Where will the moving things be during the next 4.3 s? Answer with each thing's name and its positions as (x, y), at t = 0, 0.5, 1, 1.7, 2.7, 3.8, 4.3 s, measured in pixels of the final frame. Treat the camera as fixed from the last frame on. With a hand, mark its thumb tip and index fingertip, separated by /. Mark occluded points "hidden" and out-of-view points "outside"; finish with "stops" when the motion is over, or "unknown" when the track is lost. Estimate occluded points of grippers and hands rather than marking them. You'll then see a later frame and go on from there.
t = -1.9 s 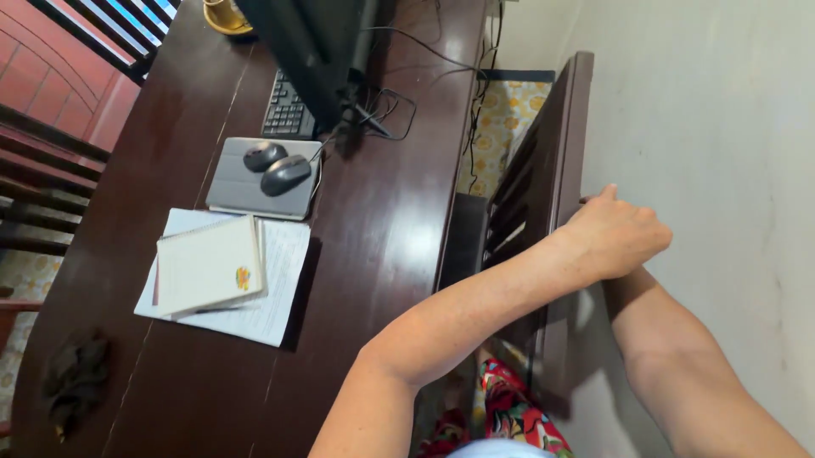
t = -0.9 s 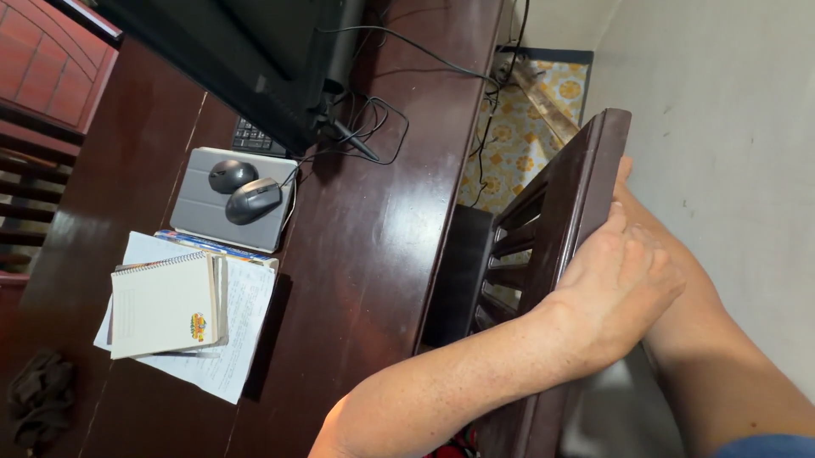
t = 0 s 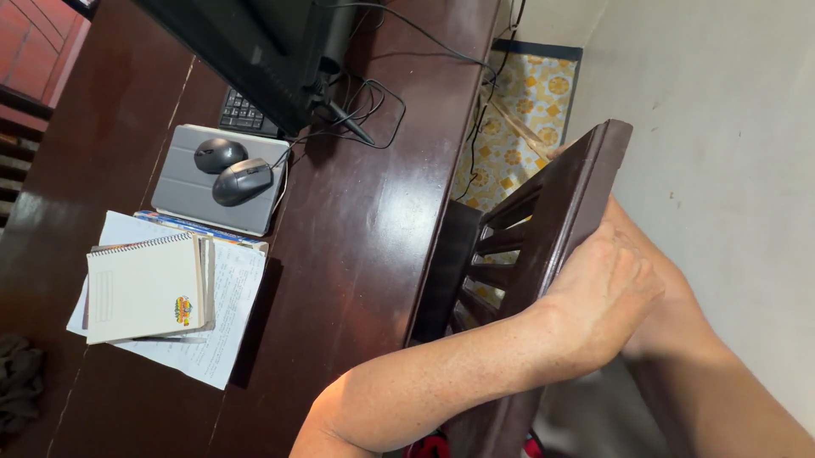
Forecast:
wooden-handled rag mop: (532, 140) (534, 156) (496, 199) (561, 313) outside outside outside
left hand: (609, 299)/(604, 295) (597, 295)/(591, 292) (601, 301)/(595, 311) (468, 417)/(504, 410) outside outside/(482, 425) outside
right hand: (598, 192)/(598, 202) (590, 215)/(593, 203) (612, 223)/(603, 205) (597, 372)/(610, 351) outside outside outside

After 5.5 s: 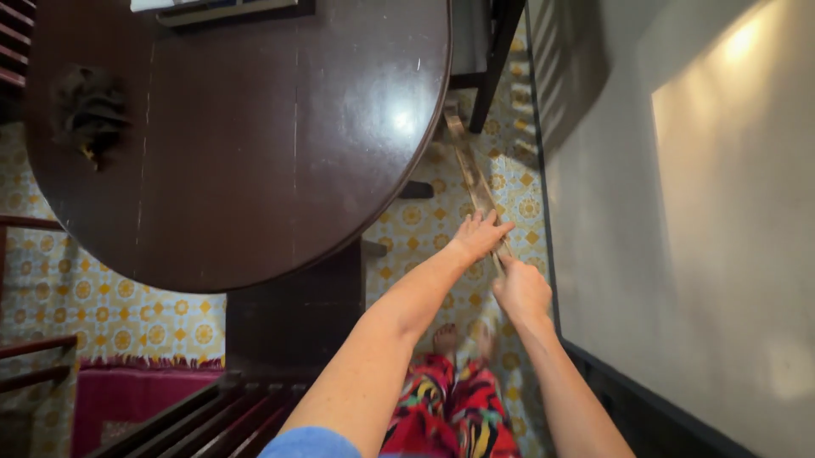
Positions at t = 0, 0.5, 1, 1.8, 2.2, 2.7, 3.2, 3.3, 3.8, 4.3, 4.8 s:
wooden-handled rag mop: (474, 181) (474, 180) (474, 196) (547, 281) (526, 359) (558, 383) (438, 408) (419, 418) outside outside outside
left hand: (497, 240)/(514, 225) (489, 238)/(509, 218) (499, 238)/(514, 211) (579, 328)/(605, 302) (595, 389)/(604, 377) (628, 406)/(641, 392) (507, 422)/(513, 411) (489, 429)/(494, 413) outside outside outside
right hand: (499, 279)/(499, 257) (503, 262)/(500, 241) (526, 267)/(513, 246) (614, 410)/(612, 399) outside outside outside outside outside outside outside

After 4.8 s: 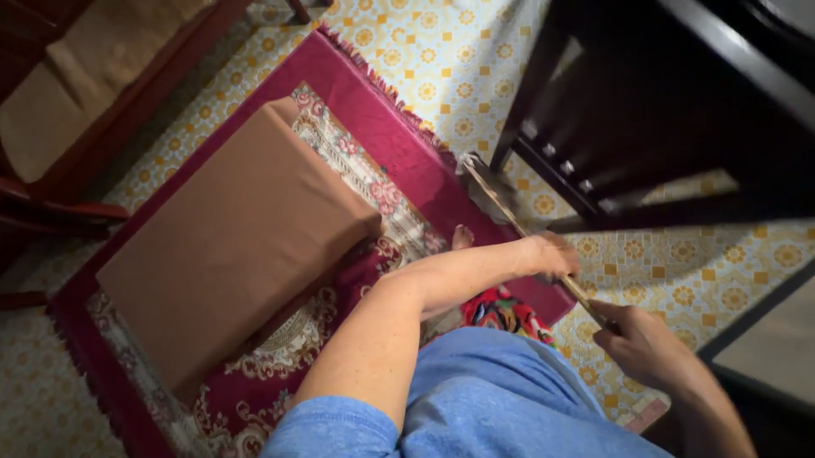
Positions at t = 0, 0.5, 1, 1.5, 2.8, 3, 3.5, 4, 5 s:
wooden-handled rag mop: (516, 224) (451, 79) outside outside outside outside outside outside outside
left hand: (561, 270)/(572, 274) (477, 142)/(486, 142) (441, 46)/(445, 40) outside outside outside outside outside outside
right hand: (592, 331)/(590, 305) (471, 157)/(474, 146) (425, 27)/(426, 26) outside outside outside outside outside outside

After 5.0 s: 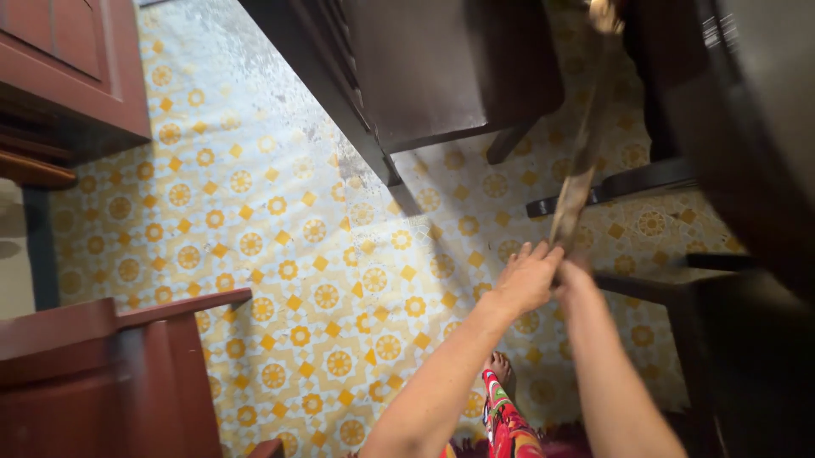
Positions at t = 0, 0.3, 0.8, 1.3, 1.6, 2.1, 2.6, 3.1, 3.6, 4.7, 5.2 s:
wooden-handled rag mop: (586, 153) (566, 233) (556, 278) (503, 352) (504, 320) (464, 248) (519, 362) (588, 402) outside (409, 439) (422, 337)
left hand: (549, 287)/(558, 241) (509, 348)/(549, 292) (503, 335)/(544, 311) (504, 446)/(519, 430) (494, 376)/(517, 359) (458, 300)/(491, 280) (565, 454)/(569, 439) outside outside outside (416, 410)/(458, 397)
right hand: (554, 244)/(547, 245) (510, 330)/(495, 338) (516, 361)/(497, 364) outside outside (486, 355)/(483, 377) outside outside outside outside outside

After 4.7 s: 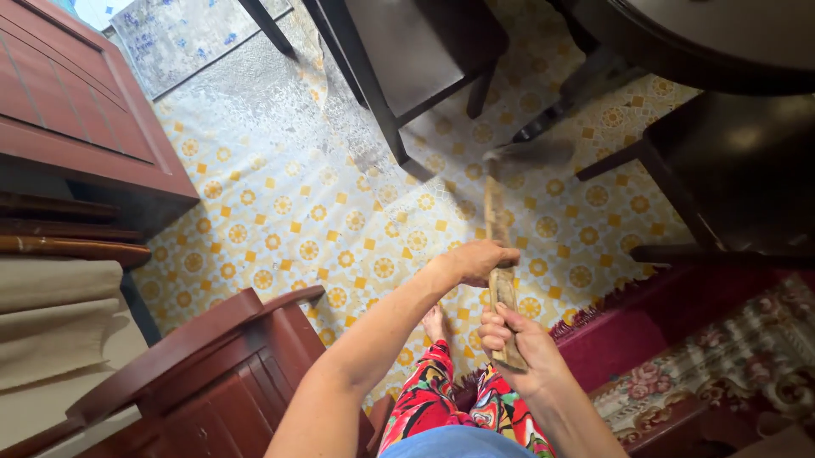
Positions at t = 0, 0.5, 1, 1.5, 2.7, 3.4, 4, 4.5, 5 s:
wooden-handled rag mop: (498, 226) (483, 180) (518, 81) outside outside (497, 14) (518, 86) (483, 187) (450, 193)
left hand: (495, 281)/(517, 260) (494, 233)/(516, 215) (513, 135)/(545, 108) (472, 41)/outside (492, 55)/(491, 3) (488, 111)/(503, 77) (484, 195)/(505, 160) (488, 242)/(511, 227) (475, 245)/(477, 240)
right hand: (500, 304)/(497, 310) (502, 252)/(496, 258) (527, 135)/(520, 139) (474, 13)/(471, 19) (491, 26)/(489, 34) (507, 85)/(501, 86) (498, 168)/(489, 167) (491, 262)/(488, 267) (472, 274)/(467, 282)

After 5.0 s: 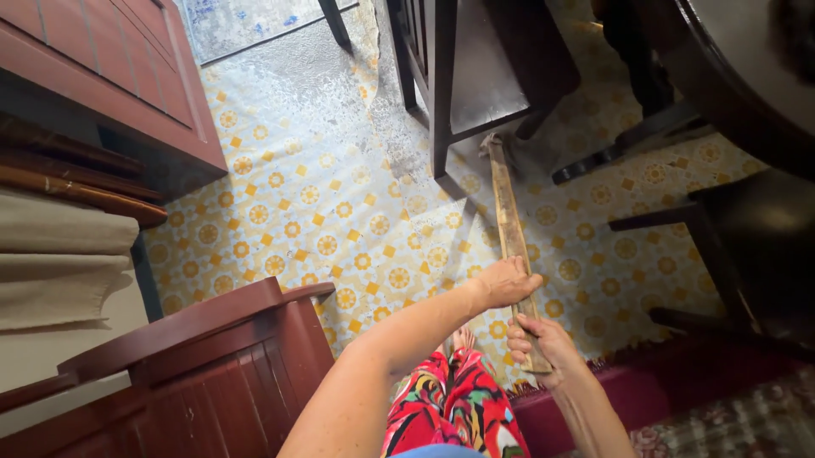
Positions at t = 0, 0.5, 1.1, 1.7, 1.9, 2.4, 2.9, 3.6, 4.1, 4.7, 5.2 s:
wooden-handled rag mop: (509, 226) (495, 199) (478, 247) (312, 128) (297, 74) outside outside outside outside outside outside
left hand: (524, 285)/(526, 280) (515, 245)/(531, 230) (521, 311)/(539, 299) (339, 173)/(358, 167) (318, 122)/(337, 115) outside outside outside outside outside outside
right hand: (521, 316)/(513, 322) (533, 275)/(535, 279) (555, 342)/(551, 350) (332, 176)/(333, 181) (308, 122)/(310, 130) outside outside outside outside outside outside

